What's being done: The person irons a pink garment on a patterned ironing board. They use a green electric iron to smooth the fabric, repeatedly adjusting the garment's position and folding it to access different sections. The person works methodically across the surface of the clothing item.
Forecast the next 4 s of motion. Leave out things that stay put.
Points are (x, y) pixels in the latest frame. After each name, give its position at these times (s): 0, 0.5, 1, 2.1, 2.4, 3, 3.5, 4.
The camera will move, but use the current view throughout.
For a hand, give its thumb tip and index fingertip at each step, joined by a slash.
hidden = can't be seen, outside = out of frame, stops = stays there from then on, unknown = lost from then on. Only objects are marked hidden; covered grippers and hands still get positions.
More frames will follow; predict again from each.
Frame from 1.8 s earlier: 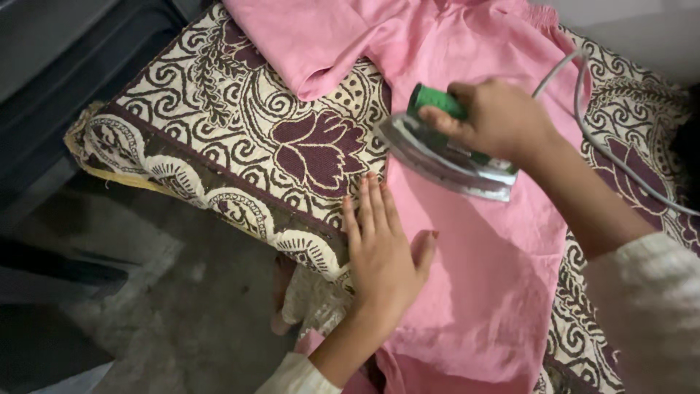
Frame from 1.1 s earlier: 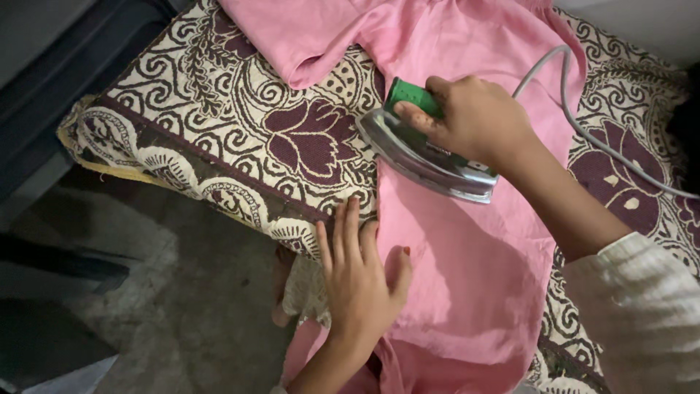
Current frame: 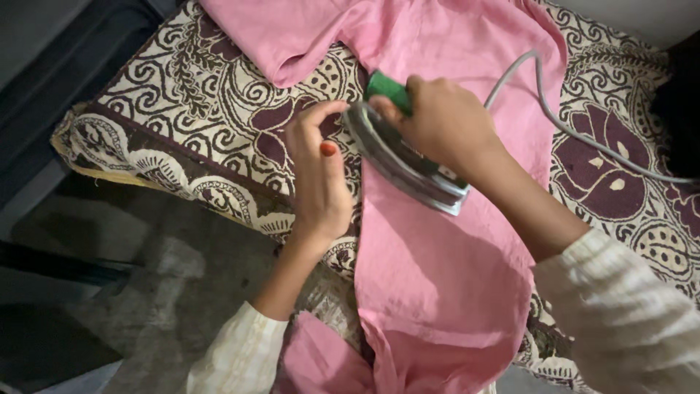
green-handled electric iron: (409, 153) (449, 238) (431, 169) (438, 211) (431, 131) (419, 156) (423, 119) (475, 229)
left hand: (327, 148)/(336, 105) (371, 139)/(369, 118) (366, 147)/(360, 129) (341, 149)/(357, 140) (365, 152)/(368, 143) (359, 90)/(363, 73) (355, 93)/(363, 66) (359, 98)/(361, 68)
right hand: (374, 104)/(417, 106) (436, 251)/(448, 215) (411, 119)/(456, 128) (432, 156)/(458, 164) (430, 54)/(450, 69) (420, 83)/(442, 99) (423, 44)/(444, 57) (471, 179)/(498, 184)

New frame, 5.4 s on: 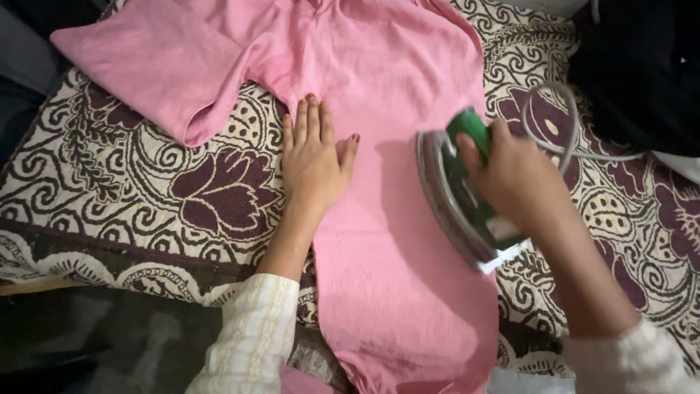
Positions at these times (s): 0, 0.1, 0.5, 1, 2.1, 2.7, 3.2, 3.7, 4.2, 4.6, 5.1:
green-handled electric iron: (470, 197) (471, 174) (464, 164) (432, 167) (378, 226) (381, 290) (425, 275) (356, 259) (452, 263) (412, 243) (358, 180)
left hand: (354, 139)/(319, 102) (353, 140)/(319, 103) (350, 140)/(317, 103) (332, 142)/(311, 100) (273, 99)/(260, 74) (275, 108)/(275, 83) (286, 104)/(258, 72) (270, 103)/(276, 88) (283, 125)/(269, 85) (275, 116)/(267, 89) (177, 117)/(231, 95)
right hand: (464, 139)/(493, 150) (461, 111)/(492, 120) (445, 118)/(472, 112) (411, 127)/(439, 111) (351, 224)/(367, 186) (371, 310)/(376, 261) (413, 290)/(420, 244) (322, 256)/(346, 217) (436, 273)/(441, 232) (387, 237)/(406, 200) (316, 161)/(345, 129)

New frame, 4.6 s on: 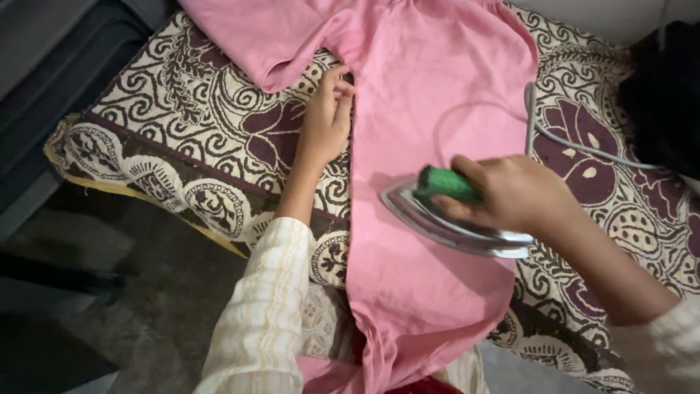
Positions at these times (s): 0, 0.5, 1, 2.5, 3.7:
green-handled electric iron: (456, 216) (416, 153) (412, 231) (426, 89) (402, 152)
left hand: (348, 91)/(347, 67) (272, 75)/(313, 69) (277, 75)/(324, 73) (356, 119)/(351, 87) (336, 117)/(343, 72)
right hand: (437, 204)/(456, 178) (385, 128)/(413, 107) (391, 231)/(404, 200) (407, 29)/(435, 38) (396, 90)/(418, 90)

